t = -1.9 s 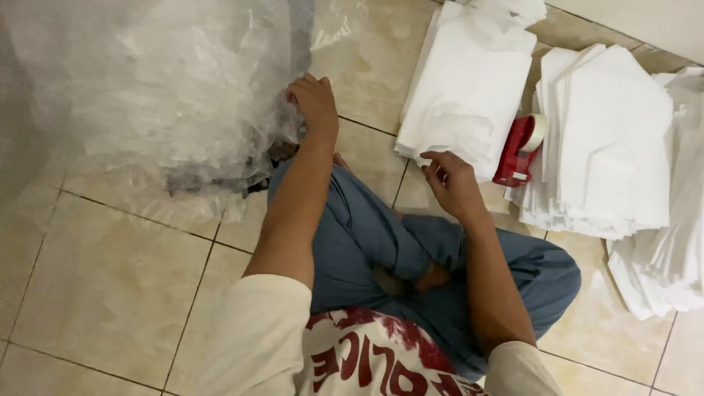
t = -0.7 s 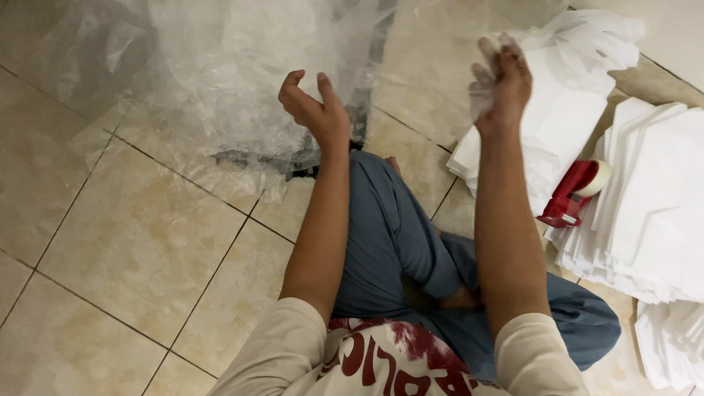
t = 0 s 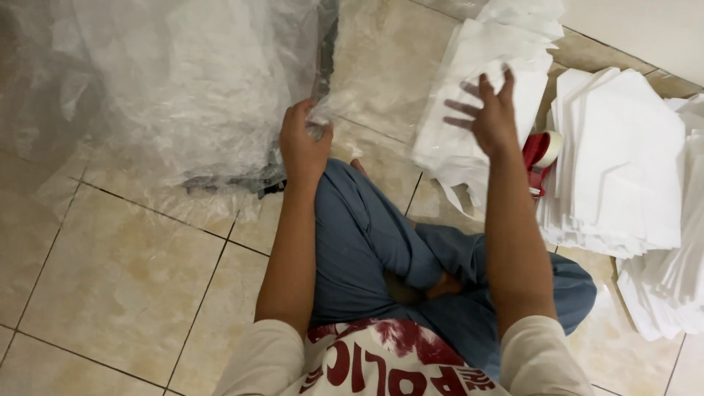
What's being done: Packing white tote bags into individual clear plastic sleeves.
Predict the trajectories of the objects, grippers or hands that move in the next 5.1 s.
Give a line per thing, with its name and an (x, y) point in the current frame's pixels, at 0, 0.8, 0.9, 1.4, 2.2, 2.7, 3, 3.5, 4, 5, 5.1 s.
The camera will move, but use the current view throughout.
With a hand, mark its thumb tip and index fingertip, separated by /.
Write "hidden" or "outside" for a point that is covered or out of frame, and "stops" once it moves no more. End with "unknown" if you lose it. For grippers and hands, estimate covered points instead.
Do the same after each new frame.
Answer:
clear plastic sleeve: (401, 72) (407, 93) (412, 92) (413, 98) (405, 93) stops
white tote bag: (489, 93) (489, 93) (489, 93) (489, 93) (489, 93) (492, 108) (492, 109) (490, 107) (493, 107) (646, 117) (649, 118)
left hand: (329, 121)/(316, 102) (369, 133)/(368, 112) (372, 126)/(368, 111) (398, 164)/(376, 148) (388, 151)/(391, 142) (391, 138)/(384, 127) (396, 145)/(389, 143) (395, 149)/(388, 146) (402, 161)/(409, 148) (398, 167)/(405, 151) (406, 171)/(416, 148)
right hand: (485, 76)/(504, 66) (409, 174)/(438, 133) (398, 180)/(423, 139) (462, 135)/(451, 117) (537, 156)/(537, 148) (507, 157)/(529, 142) (501, 158)/(529, 142) (508, 152)/(526, 148) (525, 149)/(539, 140) (660, 160)/(694, 141) (646, 166)/(670, 151)

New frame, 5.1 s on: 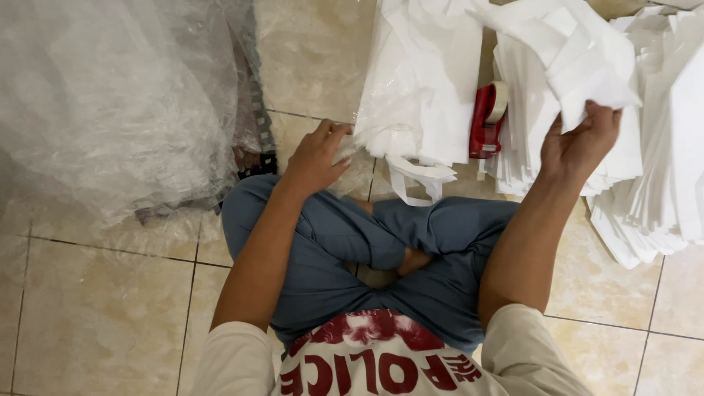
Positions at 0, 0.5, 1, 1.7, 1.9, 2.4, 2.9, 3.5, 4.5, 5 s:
clear plastic sleeve: (330, 75) (327, 72) (329, 71) (331, 81) (328, 82) (329, 82) (328, 81) (342, 100) (322, 88) (312, 82)
white tote bag: (572, 57) (492, 154) (452, 185) (430, 197) (429, 198) (430, 195) (427, 179) (377, 150) (305, 68) (289, 54)
pile of clear plastic sleeves: (119, 101) (119, 101) (119, 101) (119, 101) (119, 101) (119, 101) (119, 101) (119, 101) (108, 115) (85, 111)
left hand: (349, 160)/(352, 133) (358, 119)/(352, 120) (371, 117)/(365, 116) (374, 165)/(377, 155) (371, 167)/(374, 160) (378, 162)/(380, 151) (378, 153)/(382, 139) (409, 180)/(419, 166) (283, 138)/(271, 88) (245, 127)/(234, 93)
right hand: (584, 107)/(606, 86) (483, 209)/(493, 175) (409, 231)/(418, 210) (337, 207)/(350, 185) (364, 267)/(364, 239) (476, 163)/(485, 146) (471, 157)/(473, 147) (427, 149)/(432, 141) (347, 114)/(372, 99) (334, 104)/(358, 86)

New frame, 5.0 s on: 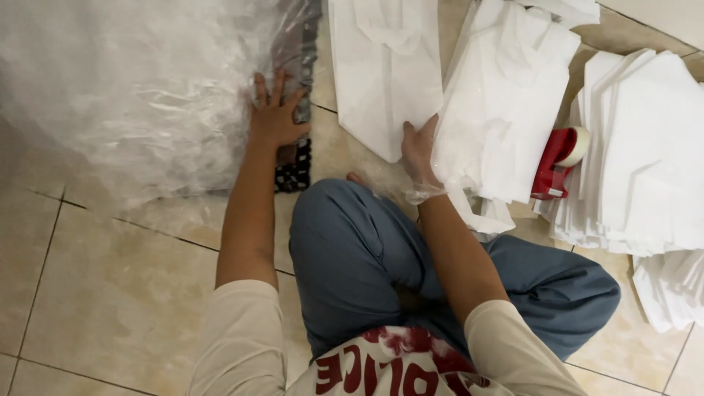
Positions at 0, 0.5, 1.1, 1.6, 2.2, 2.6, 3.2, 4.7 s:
clear plastic sleeve: (391, 93) (388, 92) (406, 109) (415, 124) (390, 102) (386, 100) (377, 98) (416, 101)
white tote bag: (385, 66) (384, 65) (403, 87) (411, 97) (380, 81) (380, 85) (371, 87) (426, 83)
pile of clear plastic sleeves: (154, 86) (124, 89) (155, 103) stops
left hand: (310, 127)/(303, 89) (284, 125)/(267, 72) (385, 197)/(375, 174) (404, 227)/(391, 169) (404, 174)/(403, 156) (395, 171)/(403, 149) (408, 161)/(403, 147) (424, 172)/(408, 160)
right hand: (410, 121)/(436, 106) (407, 117)/(438, 102) (410, 138)/(424, 119) (402, 154)/(418, 130) (394, 118)/(402, 92) (393, 135)/(406, 118) (400, 150)/(395, 139) (512, 166)/(529, 153)

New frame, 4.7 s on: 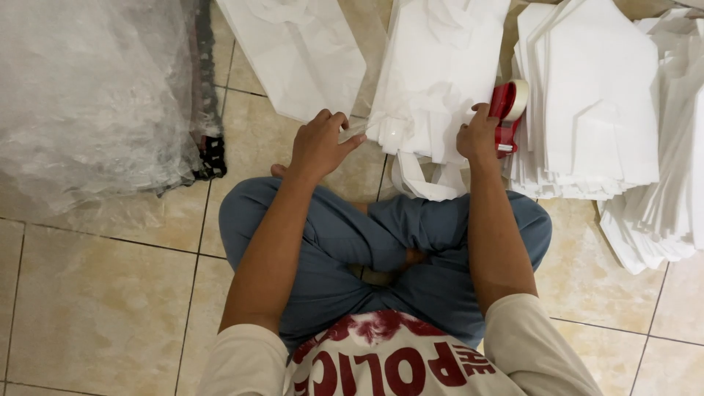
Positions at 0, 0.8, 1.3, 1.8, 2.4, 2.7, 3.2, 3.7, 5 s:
clear plastic sleeve: (313, 61) (309, 39) (310, 42) (314, 39) (283, 29) stops
white tote bag: (442, 72) (441, 60) (532, 59) (497, 60) (414, 83) (412, 64) (418, 116) (423, 129) (423, 194)
left hand: (360, 139)/(346, 131) (364, 134)/(346, 129) (357, 133)/(346, 125) (371, 133)/(365, 110) (367, 87)/(353, 63) (362, 72)/(355, 24) (315, 113)/(325, 75) (324, 111)/(335, 94) (343, 123)/(356, 121)
right hand: (463, 128)/(476, 112) (490, 102)/(499, 91) (554, 99)/(569, 86) (487, 106)/(510, 88) (408, 130)/(426, 106) (429, 118)/(438, 100) (527, 135)/(510, 101) (510, 180)/(514, 156) (353, 214)/(375, 164)

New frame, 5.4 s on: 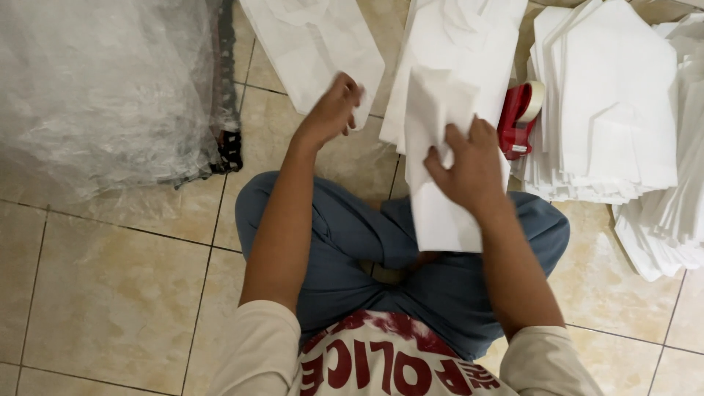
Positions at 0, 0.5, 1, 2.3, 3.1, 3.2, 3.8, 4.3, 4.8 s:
clear plastic sleeve: (332, 61) (331, 61) (331, 65) (320, 51) (322, 70) (319, 69) (332, 74) (344, 71) (343, 74)
white tote bag: (451, 165) (429, 193) (454, 224) (359, 143) (350, 107) (349, 103) (358, 94) stops
left hand: (362, 89)/(357, 94) (351, 137)/(354, 123) (345, 129)/(346, 102) (331, 137)/(345, 133) (354, 154)/(365, 149) (357, 153)/(367, 146) (320, 37)/(326, 28) (322, 30)/(316, 8) (316, 23)/(309, 18)
right hand: (435, 156)/(448, 148) (405, 197)/(419, 183) (394, 204)/(404, 199) (343, 103)/(352, 77) (326, 124)/(333, 78) (323, 119)/(332, 76) (310, 93)/(319, 53) stops

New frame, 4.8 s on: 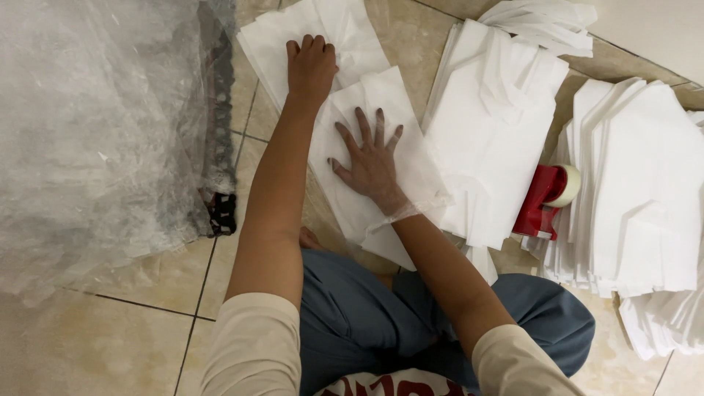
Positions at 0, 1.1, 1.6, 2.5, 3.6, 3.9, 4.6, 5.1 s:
clear plastic sleeve: (357, 126) (353, 128) (351, 119) (348, 115) (348, 115) (348, 115) (348, 115) (352, 130)
white tote bag: (324, 55) (324, 55) (324, 55) (299, 83) (314, 90) (315, 98) (330, 98) (334, 116)
white tote bag: (380, 165) (355, 111) (348, 97) (337, 91) (338, 110) (339, 115) (348, 105) (353, 124)
left hand: (332, 68)/(325, 63) (330, 48)/(324, 48) (333, 48)/(328, 37) (263, 41)/(259, 19) (290, 110)/(284, 76) (288, 148)/(287, 110) (299, 148)/(296, 113) (376, 180)/(366, 149)
right hand: (328, 160)/(338, 122) (307, 107)/(320, 63) (311, 86)/(318, 49) (348, 122)/(358, 93) (362, 155)/(378, 119) (352, 225)/(345, 181) (344, 201)/(338, 162) (373, 262)/(394, 260)

